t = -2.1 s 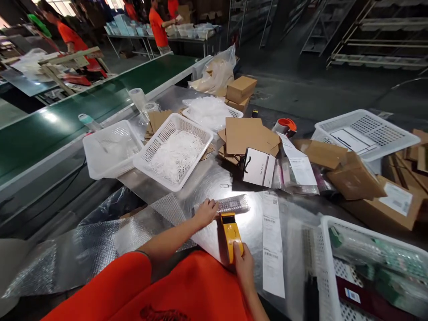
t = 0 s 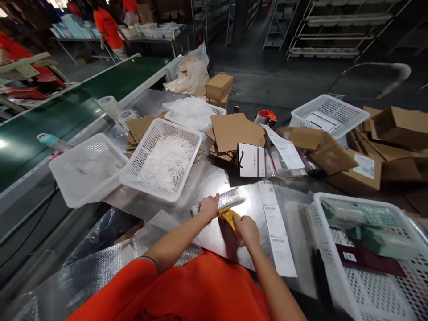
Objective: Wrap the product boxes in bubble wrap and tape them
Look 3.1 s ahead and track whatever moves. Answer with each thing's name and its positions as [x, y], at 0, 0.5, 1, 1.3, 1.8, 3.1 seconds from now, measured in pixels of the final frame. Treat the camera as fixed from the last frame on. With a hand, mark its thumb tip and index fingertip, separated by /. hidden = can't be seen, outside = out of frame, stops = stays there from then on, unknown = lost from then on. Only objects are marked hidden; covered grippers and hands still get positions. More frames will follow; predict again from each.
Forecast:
bubble-wrapped product box: [223, 201] [220, 200] [219, 202] [226, 220] [369, 268] outside
yellow tape dispenser: [231, 222] [236, 227] [277, 219] [301, 215] [294, 218] [294, 218]
left hand: [216, 212]/[218, 194] [215, 212]/[214, 193] [221, 213]/[220, 196] [235, 217]/[230, 208] [346, 247]/[325, 235] [280, 237]/[265, 236]
right hand: [236, 214]/[238, 223] [243, 214]/[247, 224] unknown

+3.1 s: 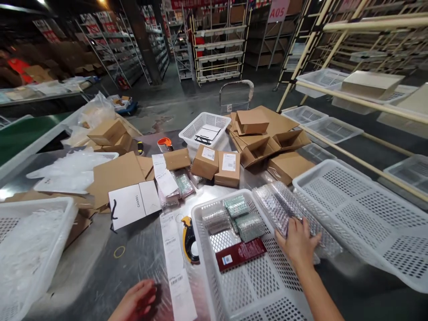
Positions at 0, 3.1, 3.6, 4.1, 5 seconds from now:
dark red product box: [241, 254] hidden hidden [139, 290] [97, 290]
left hand: [154, 280]/[153, 283] [121, 282]/[124, 271] [105, 306]/[112, 281] [94, 316]/[102, 291] [95, 319]/[88, 285]

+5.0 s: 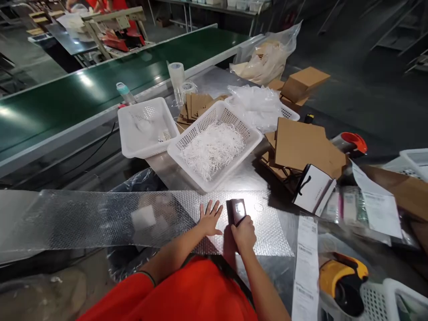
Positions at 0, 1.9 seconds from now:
dark red product box: [236, 223] [231, 236]
long bubble wrap strip: [147, 219] [139, 222]
right hand: [235, 224]/[242, 221] [233, 233]/[228, 224]

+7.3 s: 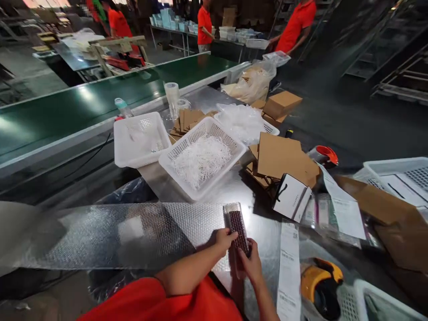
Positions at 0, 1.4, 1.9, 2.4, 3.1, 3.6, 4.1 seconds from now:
dark red product box: [237, 235] [218, 232] [216, 233] [233, 245] [241, 243] [242, 245] [245, 241]
left hand: [239, 231]/[234, 236] [221, 236]/[215, 237] unknown
right hand: [239, 244]/[243, 238] [213, 249]/[223, 241] [213, 250]/[224, 240] [234, 257]/[240, 244] [242, 250]/[249, 245] [246, 255]/[251, 248] [240, 250]/[250, 243]

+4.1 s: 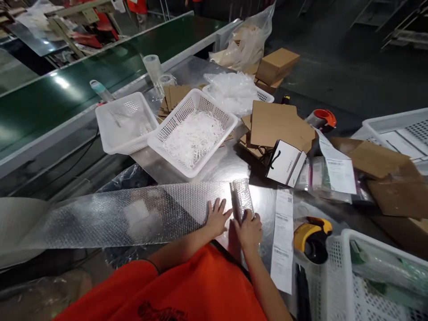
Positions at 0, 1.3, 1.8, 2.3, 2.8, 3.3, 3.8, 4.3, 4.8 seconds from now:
dark red product box: [243, 210] [255, 209] [259, 205] [259, 205] [253, 204] [243, 208] [239, 207] [222, 205] [213, 203]
long bubble wrap strip: [137, 216] [143, 215] [146, 215] [147, 215] [144, 216] [136, 217] [136, 217] [130, 217] [123, 216]
left hand: [228, 227]/[232, 210] [228, 237]/[233, 219] [227, 237]/[233, 219] [226, 237]/[231, 220] [226, 237]/[231, 219] [226, 236]/[231, 220] [221, 237]/[228, 223] [210, 237]/[211, 230] [195, 220]/[200, 212]
right hand: [238, 218]/[247, 211] [252, 215]/[259, 208] [258, 213]/[265, 206] [259, 213]/[267, 206] [255, 213]/[266, 207] [240, 218]/[244, 209] [242, 214]/[244, 201] [221, 213]/[222, 201] [213, 215]/[213, 200]

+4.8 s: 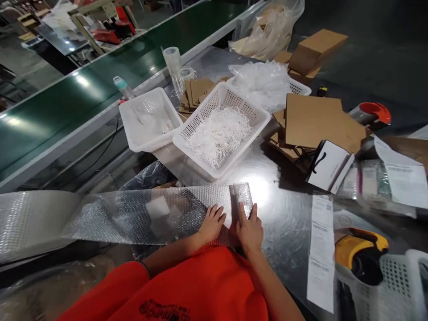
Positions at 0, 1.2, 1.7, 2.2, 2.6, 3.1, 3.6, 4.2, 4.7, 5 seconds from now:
dark red product box: [241, 209] [258, 211] [263, 216] [263, 216] [263, 216] [263, 216] [263, 216] [260, 214] [262, 211] [267, 209]
long bubble wrap strip: [150, 216] [163, 223] [168, 225] [162, 219] [154, 212] [156, 213] [159, 218] [152, 232] stops
black utility knife: [346, 303] [346, 303] [346, 301] [297, 273] [241, 195] [240, 194] outside outside stops
left hand: [221, 225]/[225, 215] [234, 244]/[241, 232] [231, 216]/[232, 218] [234, 212]/[238, 191] [230, 210]/[237, 188] [229, 210]/[238, 187] [229, 213]/[236, 190] [226, 213]/[230, 203] unknown
right hand: [241, 221]/[240, 204] [251, 218]/[248, 200] [350, 311]/[354, 306] [288, 273]/[294, 266] [241, 202]/[242, 202] [242, 201]/[241, 200] outside [265, 226]/[267, 213] [266, 228]/[270, 213] unknown

